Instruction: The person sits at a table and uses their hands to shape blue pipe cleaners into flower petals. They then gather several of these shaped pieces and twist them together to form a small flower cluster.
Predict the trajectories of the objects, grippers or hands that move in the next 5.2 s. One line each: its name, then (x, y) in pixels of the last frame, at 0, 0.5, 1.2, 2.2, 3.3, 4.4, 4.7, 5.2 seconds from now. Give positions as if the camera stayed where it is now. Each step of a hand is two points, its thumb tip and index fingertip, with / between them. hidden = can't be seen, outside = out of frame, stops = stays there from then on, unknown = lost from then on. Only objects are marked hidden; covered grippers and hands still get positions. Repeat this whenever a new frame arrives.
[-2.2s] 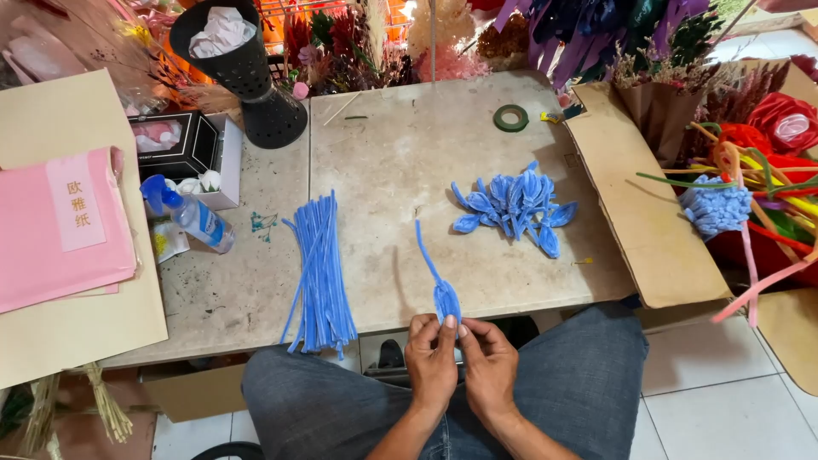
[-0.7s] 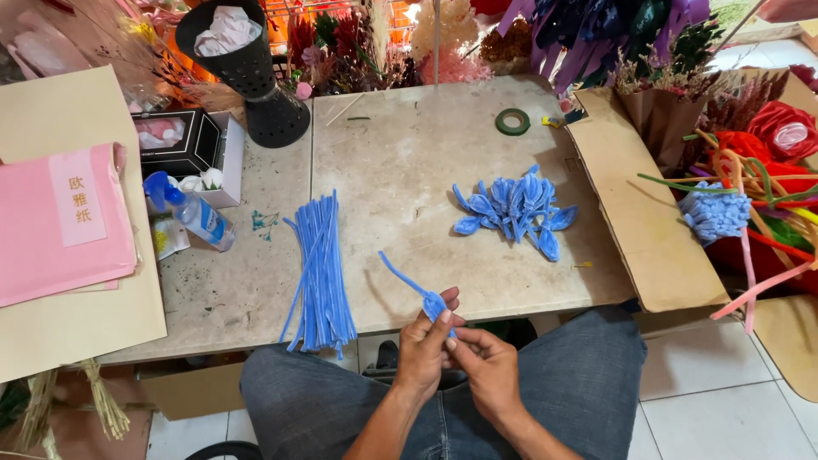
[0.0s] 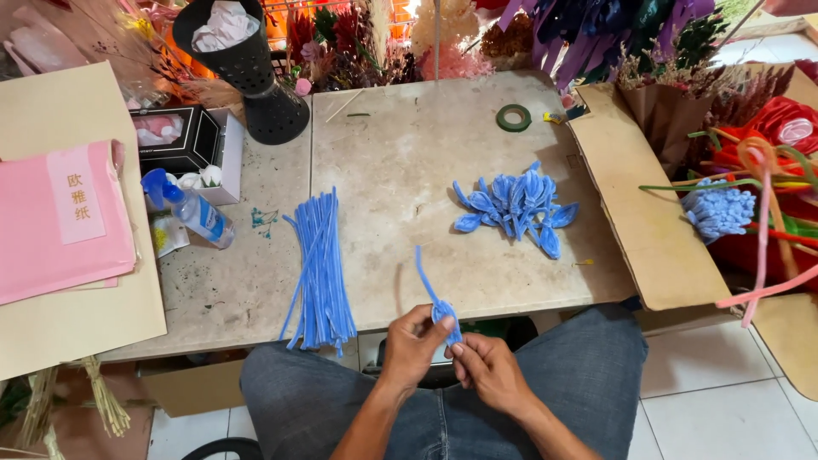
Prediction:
blue pipe cleaner petal: (445, 321) (443, 332) (456, 342) (450, 324) (446, 323) (445, 337) stops
left hand: (452, 320)/(452, 314) (440, 304)/(432, 323) (443, 335)/(452, 328) (452, 340)/(449, 323) (454, 339)/(445, 329) (432, 314)/(434, 329) (437, 321)/(440, 324) (448, 326)/(449, 318)
right hand: (454, 344)/(452, 363) (453, 354)/(449, 372) (469, 356)/(470, 377) (456, 340)/(443, 354) (453, 338)/(446, 354) (453, 354)/(456, 373) stops

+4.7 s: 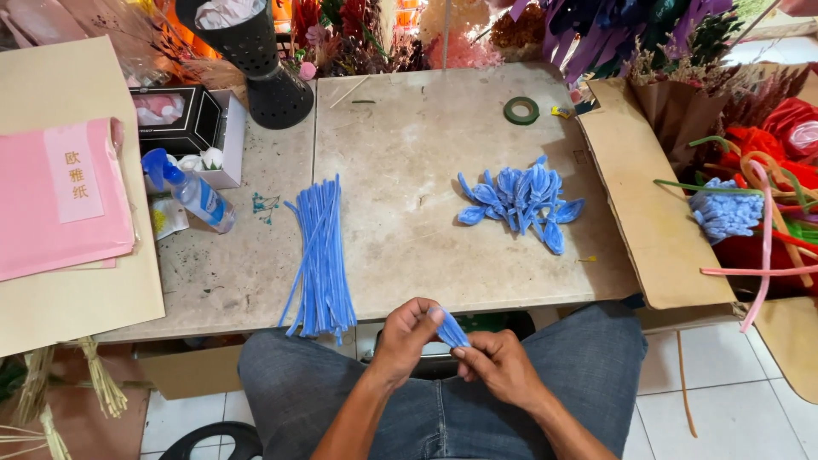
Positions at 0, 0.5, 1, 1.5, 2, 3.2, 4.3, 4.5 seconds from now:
blue pipe cleaner petal: (450, 330) (449, 327) (444, 332) (450, 316) (444, 333) (457, 347) (446, 320) (469, 349)
left hand: (440, 312)/(443, 315) (452, 317)/(452, 309) (440, 300)/(439, 326) (448, 315)/(447, 320) (443, 309)/(439, 326) (453, 358)/(464, 334) (434, 326)/(437, 321) (453, 345)/(456, 362)
right hand: (454, 348)/(459, 370) (457, 345)/(458, 366) (455, 349)/(456, 368) (461, 336)/(462, 355) (452, 346)/(455, 366) (456, 347)/(465, 368) (473, 335)/(468, 328) (470, 331)/(466, 331)

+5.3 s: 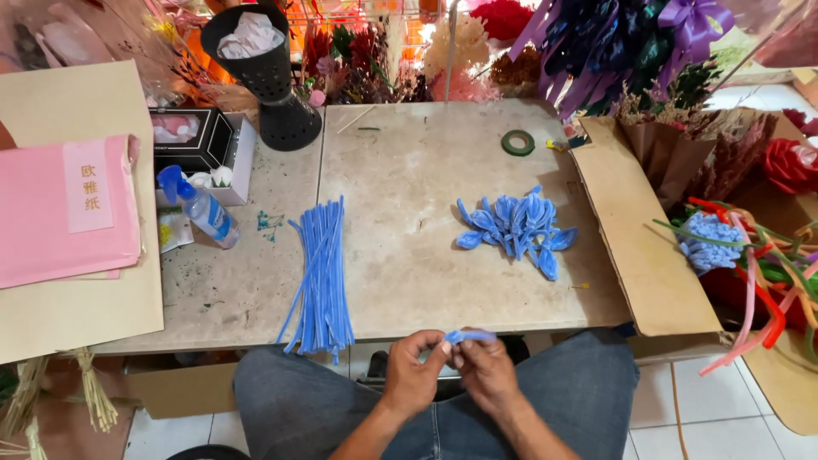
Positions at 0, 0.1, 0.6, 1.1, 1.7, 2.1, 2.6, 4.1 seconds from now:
blue pipe cleaner petal: (455, 339) (442, 334) (438, 368) (441, 371) (446, 343) (455, 353) (452, 359) (460, 371)
left hand: (448, 342)/(453, 350) (440, 336)/(445, 341) (451, 366)/(448, 370) (447, 372)/(450, 369) (439, 357)/(425, 340) (445, 362)/(446, 363) (453, 371)/(448, 371) (462, 398)/(465, 387)
right hand: (463, 342)/(459, 338) (449, 341)/(445, 340) (454, 361)/(450, 344) (458, 363)/(448, 356) (463, 361)/(454, 372) (438, 386)/(451, 407) (456, 362)/(451, 366) (460, 349)/(463, 366)

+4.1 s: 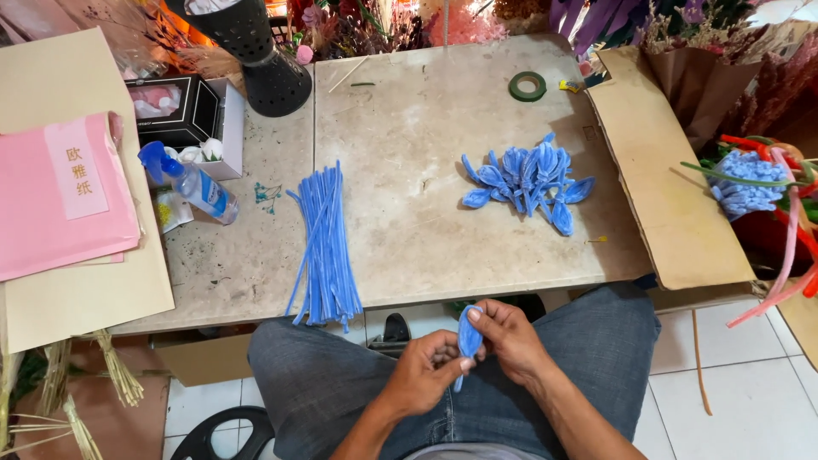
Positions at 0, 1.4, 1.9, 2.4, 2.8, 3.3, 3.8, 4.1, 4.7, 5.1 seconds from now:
blue pipe cleaner petal: (469, 335) (459, 335) (457, 344) (453, 366) (458, 352) (461, 346) stops
left hand: (472, 362)/(475, 351) (445, 318)/(452, 331) (454, 320)/(454, 344) (463, 338)/(438, 354) (458, 340)/(450, 347) (459, 346)/(450, 343) (455, 341)/(455, 340) (465, 344)/(464, 336) (464, 342)/(464, 342) (459, 345)/(455, 342)
right hand: (468, 312)/(472, 329) (466, 330)/(464, 339) (455, 357)/(463, 356) (459, 350)/(460, 358) (459, 345)/(466, 347) (456, 342)/(463, 344) (467, 329)/(471, 334) (466, 328)/(473, 335) (469, 341)/(472, 346) (469, 327)/(475, 337)

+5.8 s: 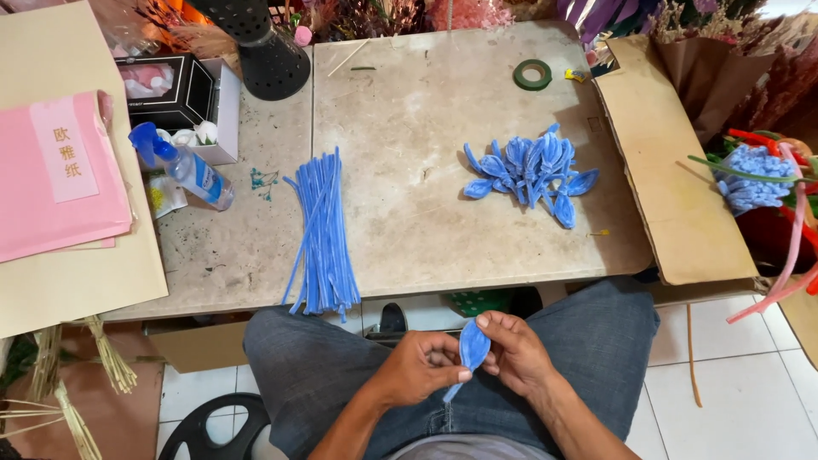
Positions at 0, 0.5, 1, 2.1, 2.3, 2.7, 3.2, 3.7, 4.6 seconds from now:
left hand: (471, 373)/(472, 363) (473, 373)/(480, 358) (464, 348)/(462, 354) (462, 347)/(455, 354) (464, 355)/(466, 353) (460, 359)/(452, 362) (454, 341)/(449, 343) (457, 342)/(456, 345) (466, 358)/(468, 365)
right hand: (478, 318)/(479, 338) (480, 315)/(485, 336) (463, 338)/(471, 341) (462, 339)/(470, 347) (469, 335)/(475, 345) (464, 342)/(474, 350) (461, 341)/(473, 347) (461, 329)/(467, 334) (472, 315)/(479, 346)

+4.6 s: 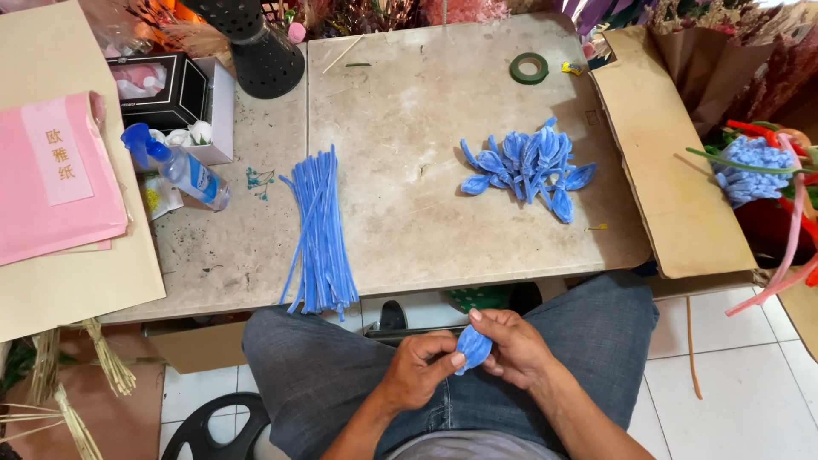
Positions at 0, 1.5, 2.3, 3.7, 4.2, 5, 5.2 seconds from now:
blue pipe cleaner petal: (473, 346) (454, 309) (461, 343) (452, 355) (451, 353) (450, 339) (452, 344)
left hand: (465, 355)/(468, 362) (466, 331)/(464, 327) (452, 323)/(446, 350) (437, 325)/(480, 331) (438, 325)/(466, 324) (446, 304)/(467, 323) (440, 311)/(463, 322)
right hand: (472, 312)/(479, 342) (473, 331)/(450, 307) (457, 337)/(459, 361) (447, 349)/(439, 370) (446, 343)/(439, 367) (447, 353)/(447, 369) (456, 355)/(443, 369)

